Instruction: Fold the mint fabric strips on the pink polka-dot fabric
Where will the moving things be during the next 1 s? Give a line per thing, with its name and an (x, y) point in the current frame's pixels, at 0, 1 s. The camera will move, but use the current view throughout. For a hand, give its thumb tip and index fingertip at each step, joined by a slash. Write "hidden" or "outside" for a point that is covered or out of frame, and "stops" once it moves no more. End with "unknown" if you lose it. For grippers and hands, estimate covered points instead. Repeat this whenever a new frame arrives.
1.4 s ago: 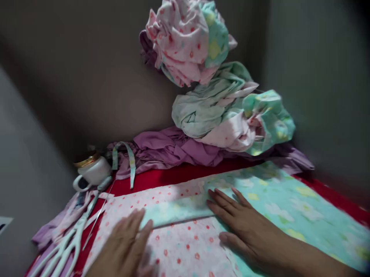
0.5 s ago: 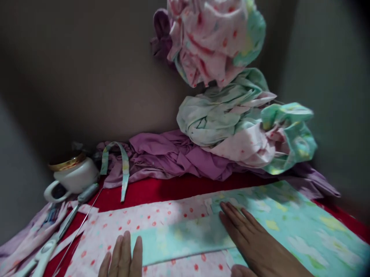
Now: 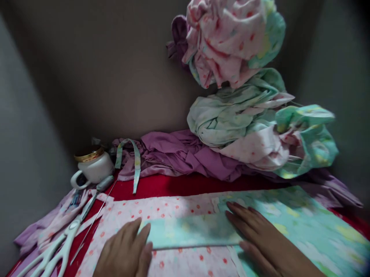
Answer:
mint floral fabric strip: (190, 232) (204, 243)
right hand: (240, 245)/(226, 214) (275, 229)/(270, 224)

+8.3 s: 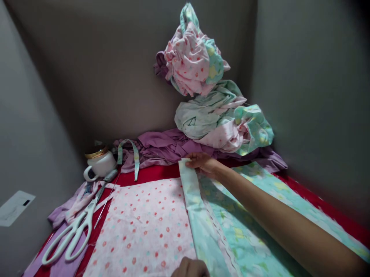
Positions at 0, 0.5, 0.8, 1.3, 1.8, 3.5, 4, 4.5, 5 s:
mint floral fabric strip: (198, 214) (195, 212) (190, 196) (191, 193) (193, 198) (182, 224) (181, 224) (181, 223) (180, 218)
right hand: (183, 163)/(183, 161) (182, 166)/(181, 154) (179, 163)/(177, 157) (184, 167)/(183, 174) (183, 169)/(182, 169) (233, 266)/(225, 244) (227, 258)/(229, 262) (229, 260)/(229, 265) (227, 242)/(228, 251)

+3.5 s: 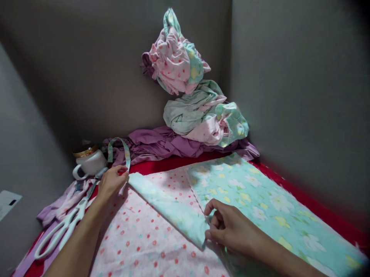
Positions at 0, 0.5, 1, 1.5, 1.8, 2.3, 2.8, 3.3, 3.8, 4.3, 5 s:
mint floral fabric strip: (171, 208) (170, 210) (170, 208) (170, 205) (169, 206) (171, 192) (167, 168) (171, 190) (170, 198) (164, 203) (174, 200)
right hand: (211, 235)/(206, 219) (208, 230)/(209, 233) (209, 231)/(209, 235) (209, 218)/(209, 225) (209, 218)/(206, 220) (209, 193)/(208, 192) (202, 154)/(205, 156) (210, 164)/(209, 171) (210, 173)/(207, 177) (208, 178)/(207, 179) (210, 179)/(208, 180)

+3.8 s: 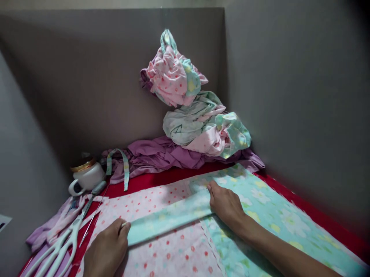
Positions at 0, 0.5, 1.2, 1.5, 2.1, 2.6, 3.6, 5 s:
mint floral fabric strip: (170, 218) (164, 223) (175, 219) (177, 218) (163, 224) (175, 223) (165, 225) (179, 238)
left hand: (128, 220)/(128, 232) (195, 219)/(189, 192) (147, 230)/(139, 211) unknown
right hand: (212, 188)/(210, 192) (211, 193)/(210, 193) (213, 195)/(211, 195) (211, 193)/(211, 194) (169, 208)/(169, 214) (126, 233)/(132, 223) (155, 217)/(154, 214) (223, 210)/(221, 209)

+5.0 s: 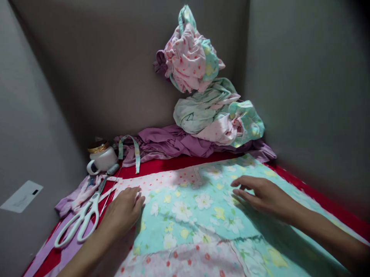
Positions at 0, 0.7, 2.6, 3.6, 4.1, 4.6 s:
mint floral fabric strip: (191, 214) (191, 199) (180, 214) (180, 217) (181, 222) (178, 236)
left hand: (142, 196)/(142, 193) (149, 227)/(145, 218) unknown
right hand: (234, 191)/(231, 191) (220, 155)/(222, 159) (176, 162)/(175, 159) (172, 158)/(172, 155) (168, 166)/(169, 163) (171, 212)/(168, 220)

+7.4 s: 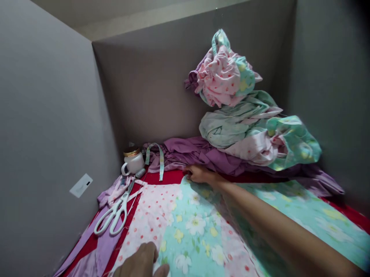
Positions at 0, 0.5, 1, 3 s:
mint floral fabric strip: (195, 231) (186, 209) (215, 241) (213, 247)
right hand: (183, 173)/(182, 171) (229, 167)/(232, 166) (246, 205)/(250, 204) (274, 229)/(272, 242)

